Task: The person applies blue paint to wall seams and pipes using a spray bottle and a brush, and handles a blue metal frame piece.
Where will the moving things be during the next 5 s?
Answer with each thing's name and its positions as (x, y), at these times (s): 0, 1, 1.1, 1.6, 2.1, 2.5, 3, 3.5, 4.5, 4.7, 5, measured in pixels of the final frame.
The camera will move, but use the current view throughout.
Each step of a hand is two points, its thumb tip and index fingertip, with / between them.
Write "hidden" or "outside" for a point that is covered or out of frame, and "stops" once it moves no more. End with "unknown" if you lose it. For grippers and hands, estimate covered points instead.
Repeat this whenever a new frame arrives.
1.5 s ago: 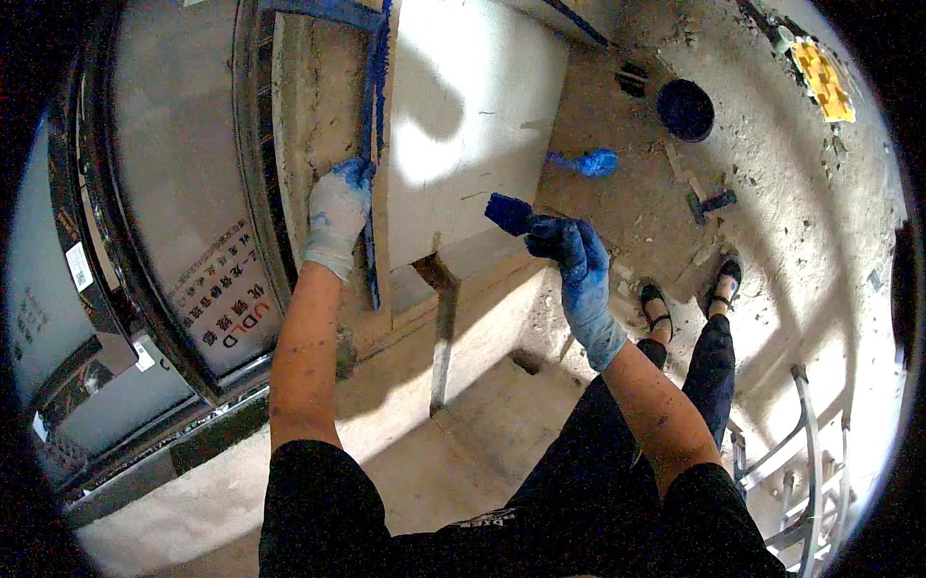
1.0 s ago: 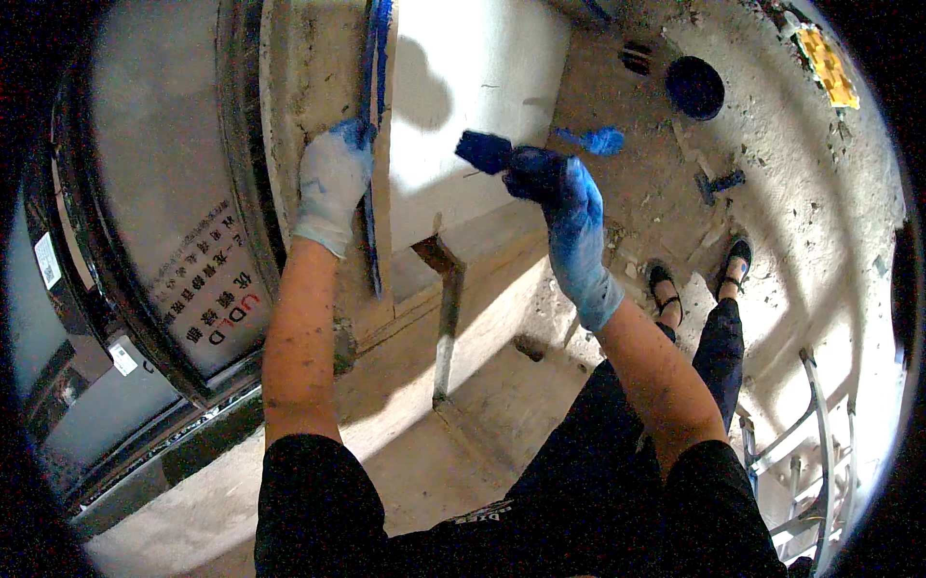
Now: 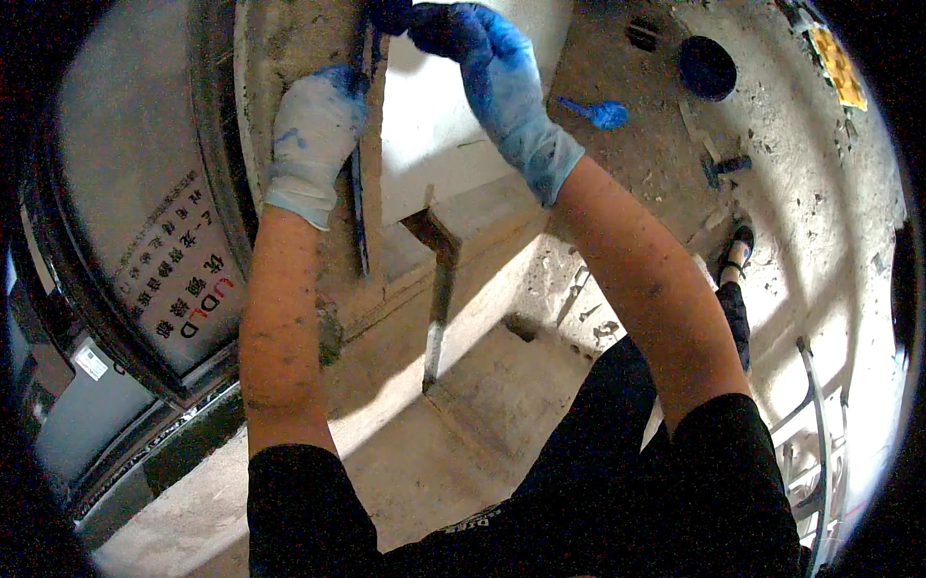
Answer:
blue-stained paintbrush: (401, 17) (446, 196) (482, 205) (513, 279) (468, 298) (443, 297) (399, 213) (387, 245) (390, 335) (435, 322) (513, 334)
blue L-shaped metal square: (366, 51) (354, 110) (358, 122) (346, 190) (351, 203) (353, 207) (354, 213) (356, 230) (358, 237) (350, 249) (320, 343)
left hand: (355, 86)/(350, 87) (352, 95)/(348, 90) (349, 123)/(343, 122) (356, 261)/(348, 254) (358, 262)/(350, 255) (359, 262)/(353, 256) (360, 260)/(354, 256) (361, 265)/(355, 261) (359, 262)/(350, 253) (356, 285)/(347, 276) (387, 377)/(379, 372)
right hand: (457, 13)/(426, 16) (500, 211)/(476, 202) (541, 230)/(511, 216) (564, 299)/(541, 283) (515, 315)/(491, 302) (490, 309)/(462, 297) (450, 227)/(424, 213) (427, 256)/(406, 244) (417, 347)/(404, 340) (474, 343)/(457, 333) (558, 360)/(542, 343)

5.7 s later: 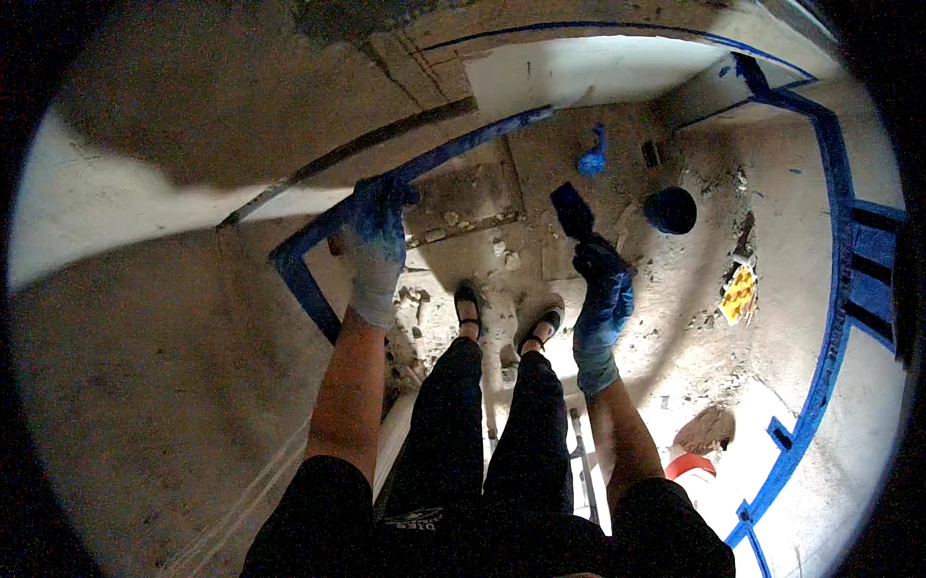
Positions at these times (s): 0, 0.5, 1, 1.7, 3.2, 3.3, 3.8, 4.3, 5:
blue-stained paintbrush: (577, 221) (519, 156) (477, 124) (448, 90) (493, 130) (486, 121) (555, 221) (612, 266) (724, 297)
blue L-shaped metal square: (330, 221) (424, 85) (437, 61) (429, 60) (405, 173) (391, 217) (405, 253) (418, 222) (418, 222)
left hand: (396, 191)/(402, 188) (420, 137)/(418, 125) (444, 100)/(437, 83) (438, 95)/(433, 79) (416, 177)/(414, 169) (402, 203)/(401, 198) (401, 254)/(406, 252) (410, 264)/(420, 266) (486, 488)/(484, 480)
right hand: (613, 275)/(593, 249) (560, 215)/(533, 194) (514, 184)/(490, 165) (456, 160)/(440, 129) (499, 184)/(491, 161) (499, 178)/(489, 152) (561, 271)/(557, 253) (610, 315)/(613, 300) (734, 332)/(729, 319)

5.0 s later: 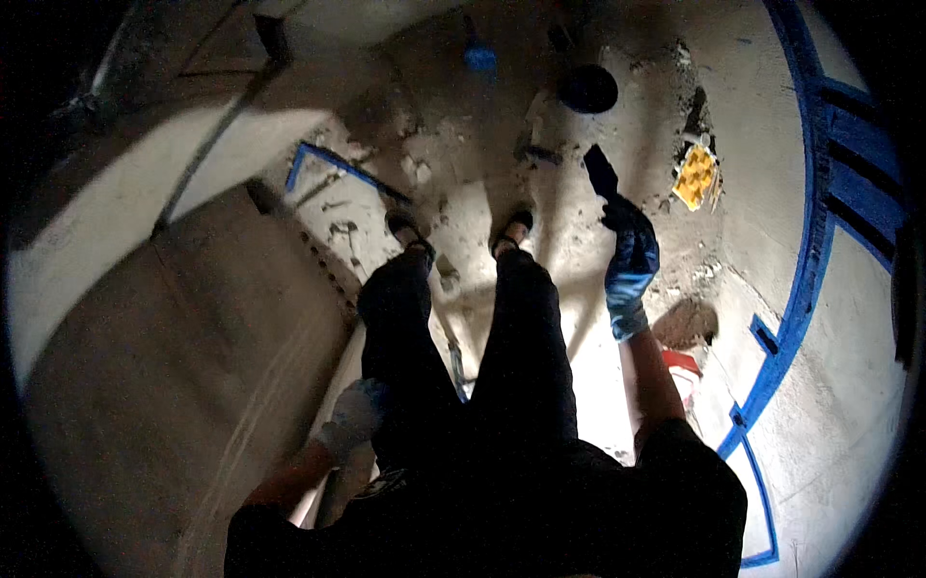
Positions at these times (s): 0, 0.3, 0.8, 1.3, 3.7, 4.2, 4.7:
blue-stained paintbrush: (603, 179) (588, 173) (548, 131) (611, 100) (489, 96) (461, 88) (461, 80)
left hand: (384, 408)/(384, 400) (410, 431)/(415, 420) (494, 400)/(504, 383) (600, 398)/(612, 391) unknown
right hand: (625, 222)/(616, 206) (620, 212)/(605, 194) (585, 164)/(574, 144) (648, 124)/(632, 109) (491, 66)/(487, 69) (451, 93)/(451, 89) (463, 77)/(463, 73)

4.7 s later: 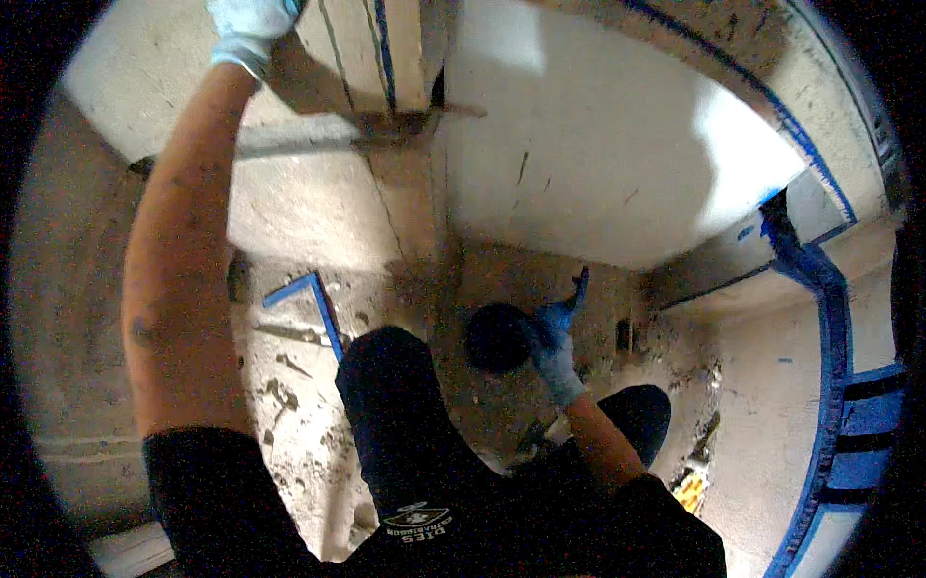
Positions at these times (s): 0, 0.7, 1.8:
blue-stained paintbrush: (527, 332) outside (658, 35)
right hand: (532, 330)/(532, 326) (515, 15)/outside (710, 93)/(695, 70)

